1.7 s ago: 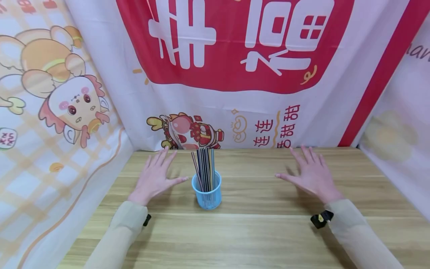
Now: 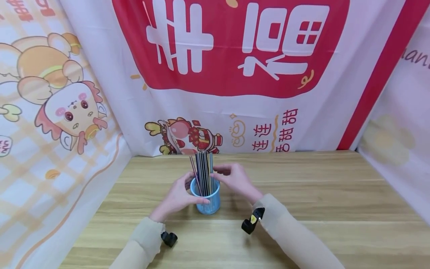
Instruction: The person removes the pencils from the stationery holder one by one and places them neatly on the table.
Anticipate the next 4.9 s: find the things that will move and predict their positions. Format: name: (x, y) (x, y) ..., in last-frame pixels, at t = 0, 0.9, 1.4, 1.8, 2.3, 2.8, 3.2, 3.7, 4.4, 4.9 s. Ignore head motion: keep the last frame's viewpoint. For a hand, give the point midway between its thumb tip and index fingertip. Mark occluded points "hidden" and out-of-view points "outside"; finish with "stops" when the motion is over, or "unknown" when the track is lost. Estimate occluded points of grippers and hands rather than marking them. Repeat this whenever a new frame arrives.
teal pencil: (212, 177) (213, 177) (219, 168) (227, 154) (233, 151) (232, 172) (232, 180) (232, 183) stops
right hand: (208, 171) (209, 170) (217, 158) (227, 142) (230, 141) (228, 159) (229, 169) (228, 172) (228, 173) (227, 161)

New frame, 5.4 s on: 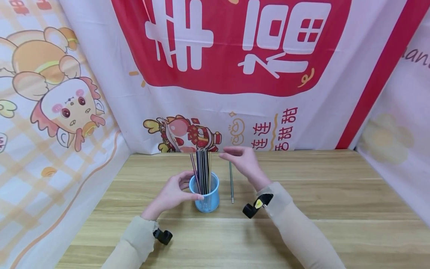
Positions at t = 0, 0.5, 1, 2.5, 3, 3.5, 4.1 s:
yellow pencil: (210, 176) (210, 176) (210, 176) (212, 172) (214, 166) (219, 159) (227, 154)
right hand: (218, 151) (213, 156) (208, 164) (210, 163) (212, 155) (221, 144) (230, 139)

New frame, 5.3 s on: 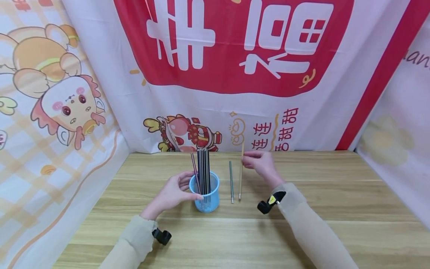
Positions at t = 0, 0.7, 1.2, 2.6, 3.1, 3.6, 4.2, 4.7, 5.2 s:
yellow pencil: (241, 173) (238, 183) (238, 183) (241, 195) stops
right hand: (239, 156) (235, 169) (235, 169) (234, 151) (225, 142) (212, 154) (205, 166) stops

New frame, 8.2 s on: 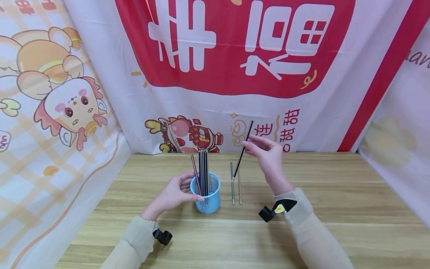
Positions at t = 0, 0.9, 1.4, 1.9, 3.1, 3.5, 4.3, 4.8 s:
black pencil: (243, 151) (250, 165) (247, 178) (247, 182) (246, 184) (246, 184) (245, 175) (245, 175)
right hand: (243, 139) (248, 152) (244, 165) (243, 171) (242, 172) (244, 169) (236, 147) (222, 150)

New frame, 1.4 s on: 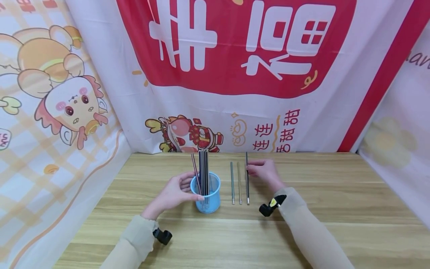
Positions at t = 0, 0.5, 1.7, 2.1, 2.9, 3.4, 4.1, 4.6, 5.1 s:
right hand: (244, 165) (243, 170) (242, 172) (244, 169) (236, 147) (222, 149) (209, 164) (205, 170) (204, 170)

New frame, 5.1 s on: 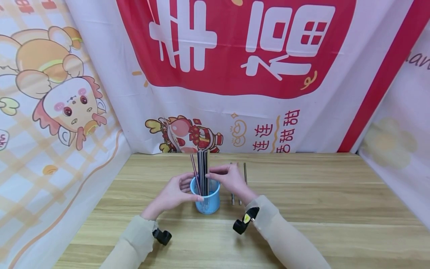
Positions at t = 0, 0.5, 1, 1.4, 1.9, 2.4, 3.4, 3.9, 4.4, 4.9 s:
yellow pencil: (208, 174) (208, 174) (209, 173) (211, 172) (213, 168) (216, 164) (228, 156) (239, 152) (247, 157) (252, 163)
right hand: (204, 171) (205, 171) (206, 168) (207, 167) (209, 164) (213, 158) (228, 146) (239, 144) (246, 148) (249, 154)

